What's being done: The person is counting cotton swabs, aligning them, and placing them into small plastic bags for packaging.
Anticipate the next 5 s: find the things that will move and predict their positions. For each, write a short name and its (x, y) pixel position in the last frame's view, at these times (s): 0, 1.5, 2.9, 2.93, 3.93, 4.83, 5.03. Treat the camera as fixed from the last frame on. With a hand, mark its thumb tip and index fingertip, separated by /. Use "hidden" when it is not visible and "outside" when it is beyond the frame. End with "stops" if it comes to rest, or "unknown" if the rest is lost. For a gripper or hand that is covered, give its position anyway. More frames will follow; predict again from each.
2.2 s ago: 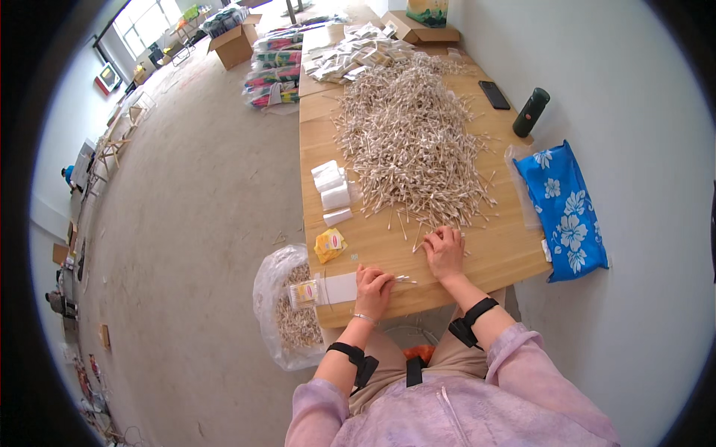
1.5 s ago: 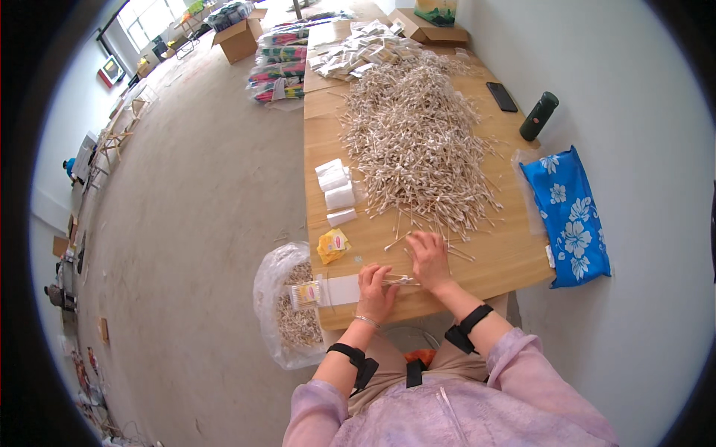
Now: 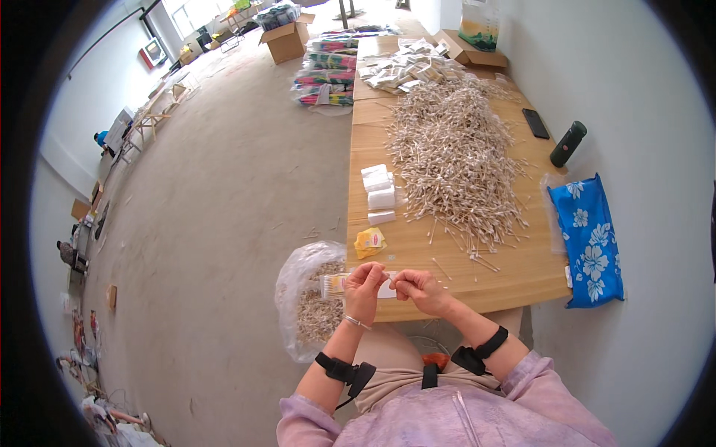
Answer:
small bunch of cotton swabs: hidden (426, 279) (422, 281) (421, 280) (422, 278) (408, 275) (410, 282)
left hand: (374, 266)/(377, 265) (386, 281)/(390, 280) (420, 292)/(421, 274) (420, 290)/(419, 270) (418, 292)/(407, 260) (396, 278)/(391, 258) (397, 278)/(391, 258)
right hand: (397, 283)/(393, 289) (395, 295)/(395, 299) (430, 271)/(429, 269) (427, 272)/(425, 270) (436, 274)/(433, 266) (403, 299)/(418, 262) (408, 305)/(418, 269)

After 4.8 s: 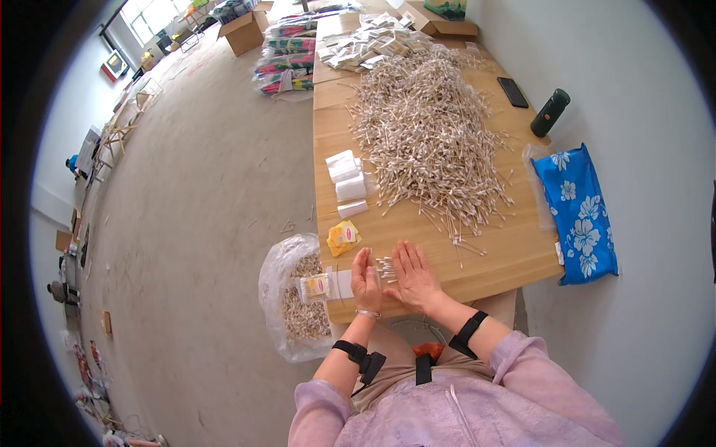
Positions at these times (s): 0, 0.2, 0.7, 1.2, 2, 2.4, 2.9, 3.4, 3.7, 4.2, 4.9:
small bunch of cotton swabs: (388, 269) (390, 277) (399, 274) (406, 271) (408, 270) (390, 273) (392, 279) (405, 285) stops
left hand: (376, 271)/(368, 250) (378, 272)/(368, 251) (394, 287)/(385, 256) (401, 288)/(396, 262) (401, 283)/(394, 261) (374, 280)/(373, 261) (374, 277)/(373, 259) (398, 270)/(396, 264) (395, 270)/(394, 265) stops
right hand: (387, 293)/(397, 252) (392, 298)/(398, 260) (409, 271)/(419, 240) (429, 231)/(427, 227) (418, 271)/(416, 267) (401, 277)/(403, 274) (407, 268)/(404, 261) (405, 263)/(406, 262) (404, 271)/(403, 273) (401, 276)/(401, 279) (400, 279)/(399, 283)

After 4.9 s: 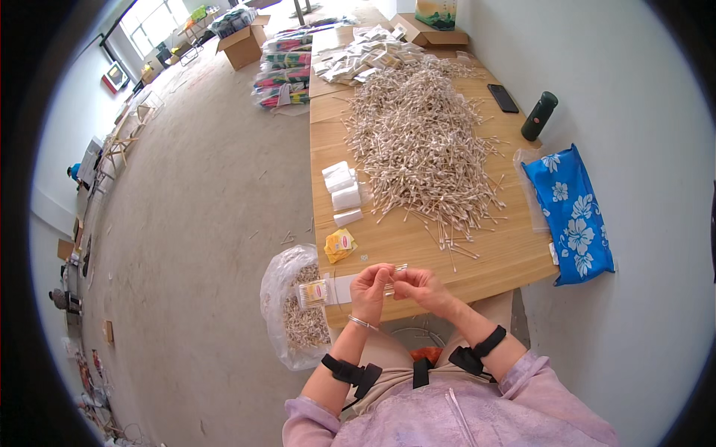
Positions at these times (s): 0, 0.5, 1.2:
left hand: (387, 270)/(391, 268) (388, 272)/(392, 270) (284, 324)/(278, 327)
right hand: (394, 283)/(393, 287) (395, 280)/(393, 287) (431, 241)/(433, 239)

